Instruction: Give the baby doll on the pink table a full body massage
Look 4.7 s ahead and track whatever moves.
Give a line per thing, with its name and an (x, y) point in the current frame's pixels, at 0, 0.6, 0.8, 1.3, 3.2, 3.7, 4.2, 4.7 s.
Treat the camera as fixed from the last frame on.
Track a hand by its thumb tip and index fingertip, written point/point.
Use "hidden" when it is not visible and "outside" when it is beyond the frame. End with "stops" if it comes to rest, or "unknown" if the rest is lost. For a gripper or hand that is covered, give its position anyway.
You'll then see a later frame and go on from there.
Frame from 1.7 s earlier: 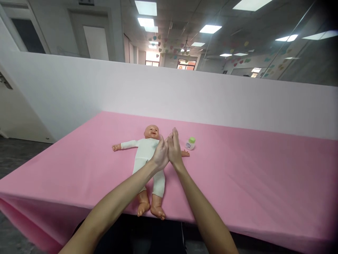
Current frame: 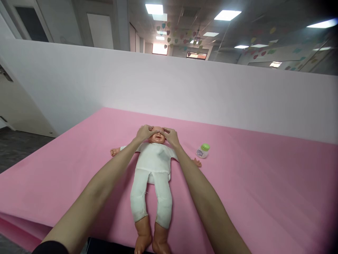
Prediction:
left hand: (159, 131)/(154, 132) (155, 128)/(154, 135) (158, 131)/(155, 132) (156, 130)/(155, 130) (158, 142)/(153, 130) (153, 139)/(153, 134) (157, 142)/(151, 130) (152, 140)/(153, 130)
right hand: (160, 130)/(160, 128) (161, 129)/(160, 131) (160, 131)/(160, 130) (161, 130)/(160, 129) (157, 142)/(162, 130) (161, 141)/(161, 131) (156, 143)/(161, 131) (161, 141)/(161, 132)

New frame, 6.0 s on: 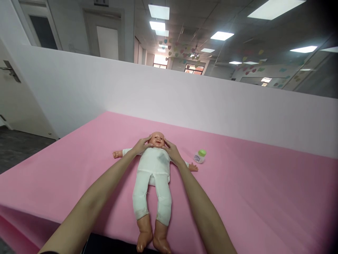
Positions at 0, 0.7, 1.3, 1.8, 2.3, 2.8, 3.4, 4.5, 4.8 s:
left hand: (153, 144)/(153, 136) (143, 152)/(143, 154) (125, 156)/(120, 155) (126, 149)/(122, 147) (127, 141)/(126, 143) (152, 155)/(152, 153) (134, 142)/(132, 143) (152, 159)/(152, 159) (147, 151)/(147, 150)
right hand: (162, 146)/(162, 137) (170, 159)/(167, 157) (184, 167)/(191, 167) (189, 161)/(188, 160) (192, 154)/(190, 155) (157, 162)/(152, 159) (180, 154)/(180, 151) (158, 167)/(154, 164) (169, 159)/(168, 154)

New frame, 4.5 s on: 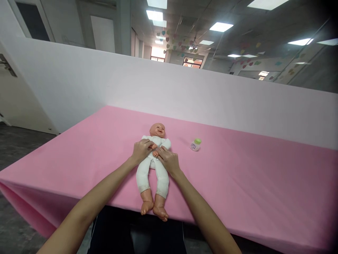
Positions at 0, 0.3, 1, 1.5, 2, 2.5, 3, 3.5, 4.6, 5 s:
left hand: (153, 146)/(153, 147) (149, 139)/(148, 138) (127, 132)/(126, 133) (154, 145)/(154, 145) (141, 133)/(139, 133) (127, 134)/(126, 136) (154, 145)/(152, 146) (134, 132)/(132, 133) (153, 146)/(152, 148) (131, 132)/(129, 134)
right hand: (158, 153)/(155, 151) (169, 145)/(168, 142) (191, 142)/(192, 145) (158, 154)/(155, 151) (179, 141)/(179, 139) (190, 143)/(190, 146) (158, 153)/(156, 153) (184, 141)/(185, 141) (159, 155)/(156, 153) (189, 142)/(189, 143)

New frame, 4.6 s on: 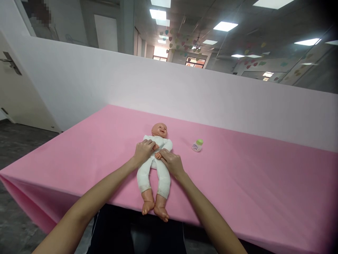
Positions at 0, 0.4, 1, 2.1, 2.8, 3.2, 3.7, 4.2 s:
left hand: (155, 146)/(153, 148) (133, 132)/(131, 134) (138, 133)/(136, 134) (128, 137)/(126, 138) (156, 149)/(155, 150) (137, 132)/(134, 133) (126, 138)/(123, 142) (157, 134)/(157, 132)
right hand: (161, 155)/(158, 154) (191, 143)/(191, 144) (189, 142)/(188, 142) (194, 149)/(193, 151) (161, 157)/(158, 156) (187, 141)/(187, 142) (190, 152)/(194, 158) (202, 149)/(202, 151)

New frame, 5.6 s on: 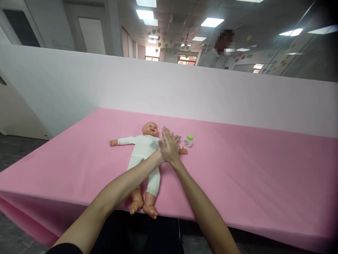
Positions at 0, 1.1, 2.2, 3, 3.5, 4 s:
left hand: (167, 134)/(176, 133) (144, 138)/(146, 134) (136, 139)/(134, 133) (134, 144)/(133, 138) (125, 143)/(125, 136) (123, 141)/(123, 140)
right hand: (160, 139)/(162, 128) (153, 135)/(155, 130) (165, 141)/(168, 139) (164, 149)/(167, 144) (177, 148)/(179, 144) unknown

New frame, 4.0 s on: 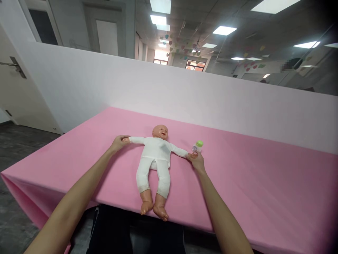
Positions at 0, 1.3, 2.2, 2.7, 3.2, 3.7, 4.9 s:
left hand: (134, 142)/(133, 140) (152, 130)/(148, 131) (139, 153)/(143, 153) (150, 125)/(147, 128) (151, 129)/(148, 130) (143, 151)/(145, 149) (149, 132)/(146, 133)

